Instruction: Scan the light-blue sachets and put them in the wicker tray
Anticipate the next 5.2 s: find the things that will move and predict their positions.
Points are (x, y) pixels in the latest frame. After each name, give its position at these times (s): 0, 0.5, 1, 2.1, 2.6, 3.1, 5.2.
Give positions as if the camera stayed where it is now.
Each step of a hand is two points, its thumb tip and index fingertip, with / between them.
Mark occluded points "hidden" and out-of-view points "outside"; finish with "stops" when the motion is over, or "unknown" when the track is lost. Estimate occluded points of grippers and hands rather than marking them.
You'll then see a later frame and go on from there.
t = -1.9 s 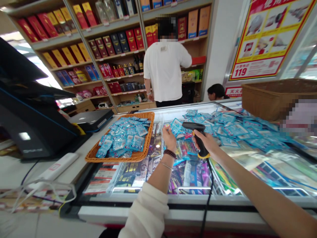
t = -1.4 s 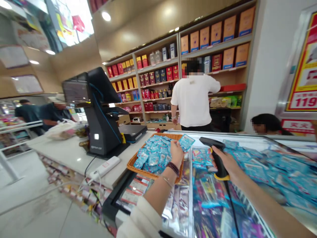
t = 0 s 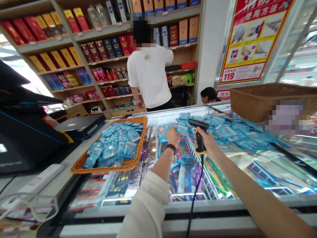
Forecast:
black and yellow barcode scanner: (200, 134) (192, 137) (190, 139) (190, 137) (155, 129) (171, 131) (185, 139)
light-blue sachet: (182, 130) (176, 133) (176, 133) hidden (133, 125) hidden hidden
left hand: (181, 133)/(178, 130) (174, 135)/(172, 133) (174, 135)/(171, 133) unknown
right hand: (194, 125)/(196, 132) (186, 131)/(190, 138) (183, 134)/(187, 140) (183, 130)/(185, 136) (148, 123)/(151, 128) (165, 125)/(167, 130) (178, 133)/(182, 142)

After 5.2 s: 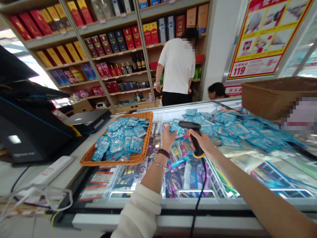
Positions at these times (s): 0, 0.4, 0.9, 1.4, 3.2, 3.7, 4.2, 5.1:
black and yellow barcode scanner: (194, 136) (194, 136) (185, 129) (164, 128) (196, 136) (197, 136) (194, 133) (215, 123)
light-blue sachet: hidden hidden (168, 123) (130, 124) hidden hidden hidden hidden
right hand: (186, 128)/(191, 138) (186, 129)/(190, 138) (179, 122)/(179, 127) (156, 121)/(159, 126) (190, 128)/(193, 135) (190, 128)/(192, 136) (187, 124)/(189, 132) (209, 114)/(208, 120)

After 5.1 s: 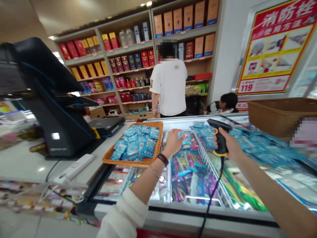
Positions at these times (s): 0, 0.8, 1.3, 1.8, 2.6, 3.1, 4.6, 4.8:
black and yellow barcode scanner: (220, 136) (235, 142) (198, 142) (199, 146) (199, 146) (199, 147) (178, 137) (169, 137)
light-blue sachet: hidden (201, 139) (179, 137) (181, 138) (181, 138) (180, 138) (153, 131) (135, 132)
left hand: (182, 136)/(183, 132) (204, 143)/(197, 133) (181, 141)/(180, 138) (182, 141)/(180, 136) (182, 140)/(179, 135) (181, 140)/(179, 136) (153, 133)/(150, 129) (140, 136)/(134, 130)
right hand: (215, 127)/(214, 132) (231, 133)/(229, 139) (193, 135)/(196, 143) (192, 140)/(197, 150) (192, 140)/(197, 150) (192, 141)/(197, 150) (172, 131)/(175, 136) (162, 130)/(165, 136)

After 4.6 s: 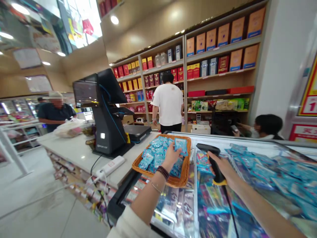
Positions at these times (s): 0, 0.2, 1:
black and yellow barcode scanner: (213, 161) (201, 158) outside
light-blue sachet: (181, 147) (163, 143) hidden
left hand: (181, 149)/(178, 144) (167, 149)/(162, 141) (299, 195)/(290, 179)
right hand: (205, 151)/(209, 158) (193, 149)/(196, 155) outside

